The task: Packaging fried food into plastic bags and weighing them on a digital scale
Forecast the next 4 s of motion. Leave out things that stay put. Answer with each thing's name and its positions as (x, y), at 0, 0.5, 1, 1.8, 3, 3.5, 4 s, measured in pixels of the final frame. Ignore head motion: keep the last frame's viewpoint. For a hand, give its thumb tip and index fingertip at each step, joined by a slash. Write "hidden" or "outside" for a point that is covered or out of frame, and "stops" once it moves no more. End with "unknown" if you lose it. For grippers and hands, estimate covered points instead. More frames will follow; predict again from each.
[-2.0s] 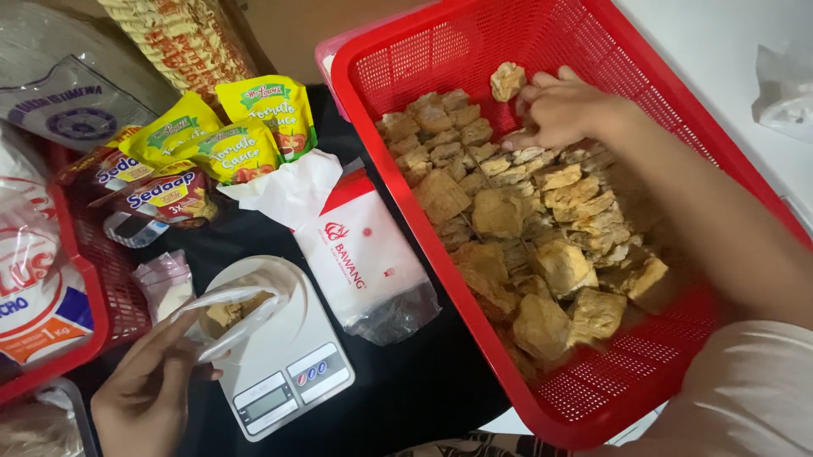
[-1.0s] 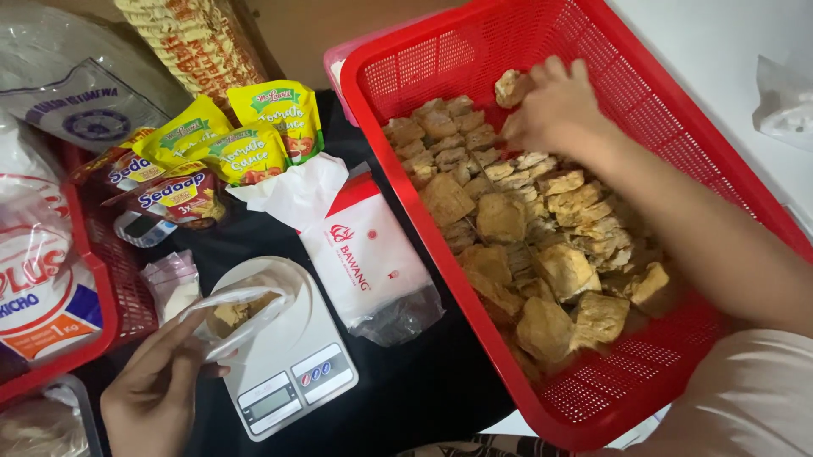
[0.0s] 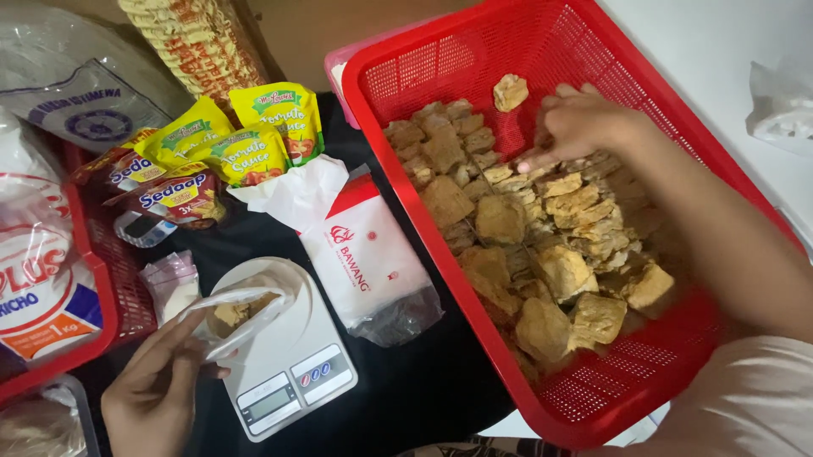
golden fried tofu slice: hidden (515, 145) (520, 136) (440, 152) stops
right hand: (525, 173)/(570, 162) (504, 151)/(535, 159) (522, 162)/(557, 148) (447, 142)/(454, 115) (458, 118)/(474, 100) (469, 95)/(480, 75) (535, 182)/(544, 159)

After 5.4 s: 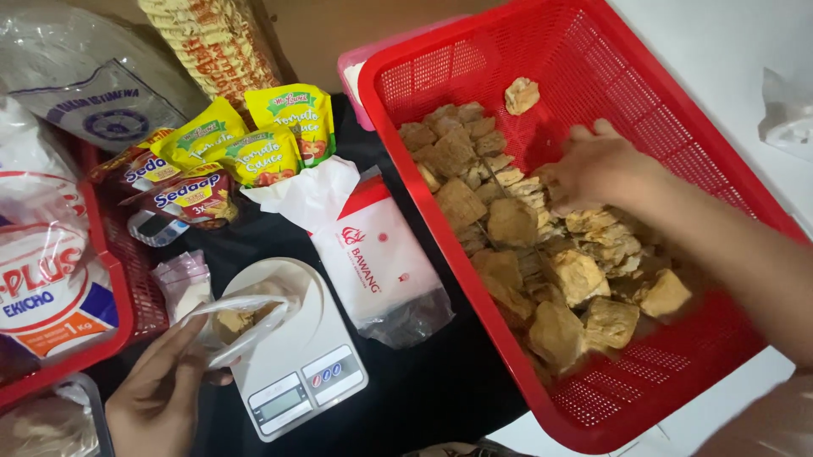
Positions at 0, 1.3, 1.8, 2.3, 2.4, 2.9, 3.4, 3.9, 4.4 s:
large square fried tofu piece: (498, 272) (498, 272) (498, 272) (498, 272) (498, 272) (498, 272) (498, 272) (498, 274) (626, 237)
right hand: (555, 221)/(543, 181) (549, 202)/(589, 207) (566, 203)/(619, 201) (589, 182)/(639, 180) (596, 178)/(634, 185) (610, 170)/(616, 178) (566, 176)/(592, 160) (516, 299)/(531, 283) (647, 223)/(641, 223)

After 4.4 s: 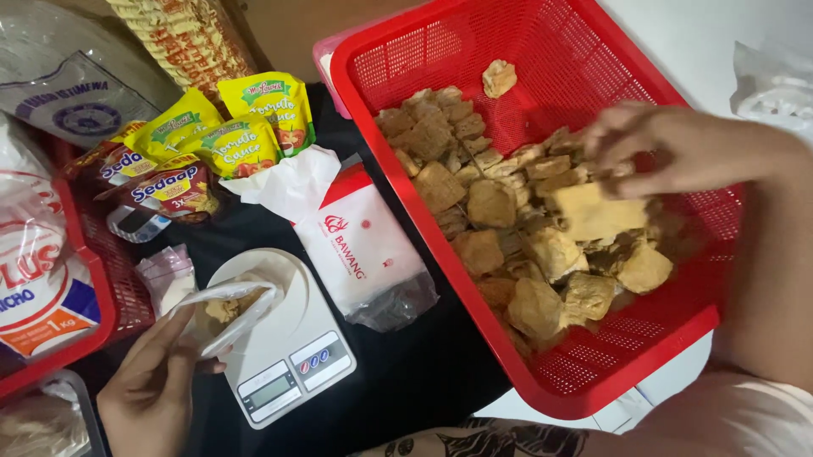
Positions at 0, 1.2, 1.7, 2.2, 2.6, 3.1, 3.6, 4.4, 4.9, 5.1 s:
large square fried tofu piece: (598, 211) (640, 174) stops
rounded golden fried tofu piece: (479, 251) (484, 199) (418, 146) (418, 145) (418, 145) (418, 145) hidden hidden hidden hidden
pale oval fried tofu piece: (536, 307) (536, 307) (536, 307) (536, 307) (555, 315) (433, 162) (421, 142) stops
right hand: (619, 196)/(615, 197) (499, 200)/(495, 194) (429, 123)/(437, 108) (528, 318)/(544, 301) (565, 337)/(582, 300) (444, 162)/(450, 149) (481, 87)/(493, 79) (482, 165)/(503, 157) (479, 167)/(493, 151) (474, 167)/(506, 162)

